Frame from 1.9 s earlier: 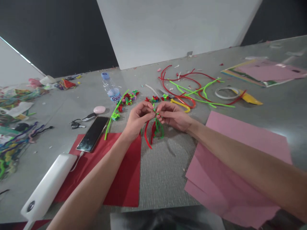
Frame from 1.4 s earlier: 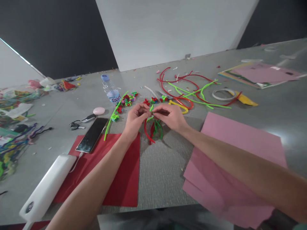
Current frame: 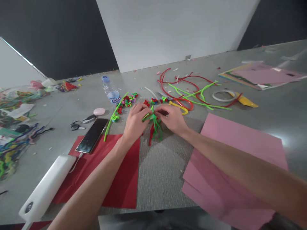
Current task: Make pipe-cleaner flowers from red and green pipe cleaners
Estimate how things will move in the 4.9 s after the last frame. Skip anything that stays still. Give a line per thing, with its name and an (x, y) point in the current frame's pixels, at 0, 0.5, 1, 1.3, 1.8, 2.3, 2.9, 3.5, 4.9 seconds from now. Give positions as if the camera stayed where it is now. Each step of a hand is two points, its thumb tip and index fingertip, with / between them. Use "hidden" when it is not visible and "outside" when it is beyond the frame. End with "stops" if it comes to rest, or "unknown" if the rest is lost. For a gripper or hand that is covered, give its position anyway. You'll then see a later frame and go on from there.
left hand: (149, 117)/(153, 116) (153, 109)/(155, 114) (151, 115)/(155, 110) (151, 114)/(157, 113) (150, 114)/(156, 113) (153, 113)/(148, 118) (152, 116)/(146, 113) (150, 118)/(148, 114) (155, 113)/(154, 119)

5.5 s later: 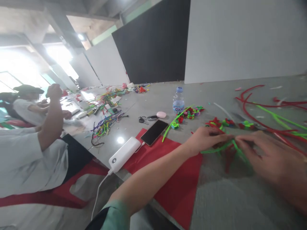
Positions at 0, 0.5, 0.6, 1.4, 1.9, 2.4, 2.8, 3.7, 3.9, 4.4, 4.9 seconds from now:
red and green pipe-cleaner bundle: (230, 146) (231, 146) (229, 145) (236, 142) (234, 142) (235, 143) (235, 142) (237, 143) (235, 142) stops
left hand: (239, 138)/(221, 146) (238, 142)/(231, 142) (235, 142)/(230, 140) (230, 133)/(235, 136) (238, 142)/(226, 129) (235, 138)/(231, 134) (229, 128)/(224, 127) (234, 128)/(232, 137) (236, 136)/(232, 137) (230, 137)/(231, 135) (228, 139)/(231, 136)
right hand: (237, 143)/(237, 141) (238, 144)/(237, 139) (237, 142)/(237, 140) (245, 137)/(240, 141) (239, 139)/(236, 143) (240, 139)/(235, 140) (240, 139)/(234, 142) (244, 143)/(238, 145) (241, 143)/(236, 145) (242, 141)/(239, 144) (244, 139)/(241, 143)

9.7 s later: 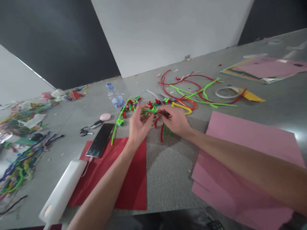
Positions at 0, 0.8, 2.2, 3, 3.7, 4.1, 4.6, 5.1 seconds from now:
left hand: (154, 115)/(151, 108) (156, 123)/(159, 125) (155, 119)/(153, 114) (150, 116)/(154, 115) (154, 118)/(150, 117) (155, 118)/(152, 114) (155, 119)/(154, 115) (157, 120)/(156, 115)
right hand: (159, 115)/(157, 116) (158, 114)/(158, 117) (157, 116)/(158, 118) (158, 114)/(158, 117) (157, 116)/(157, 119) (156, 117)/(157, 119) (154, 118)/(158, 123) (153, 120)/(160, 125)

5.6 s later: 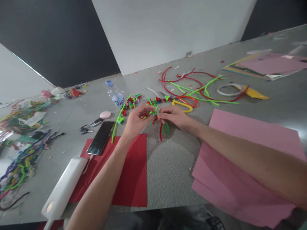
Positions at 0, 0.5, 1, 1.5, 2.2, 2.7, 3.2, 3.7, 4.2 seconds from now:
left hand: (155, 117)/(155, 110) (154, 118)/(152, 103) (149, 110)/(149, 116) (156, 116)/(153, 121) (156, 120)/(155, 119) (154, 118)/(157, 117) (151, 110)/(154, 115) (155, 116)/(152, 114) (155, 116)/(152, 114)

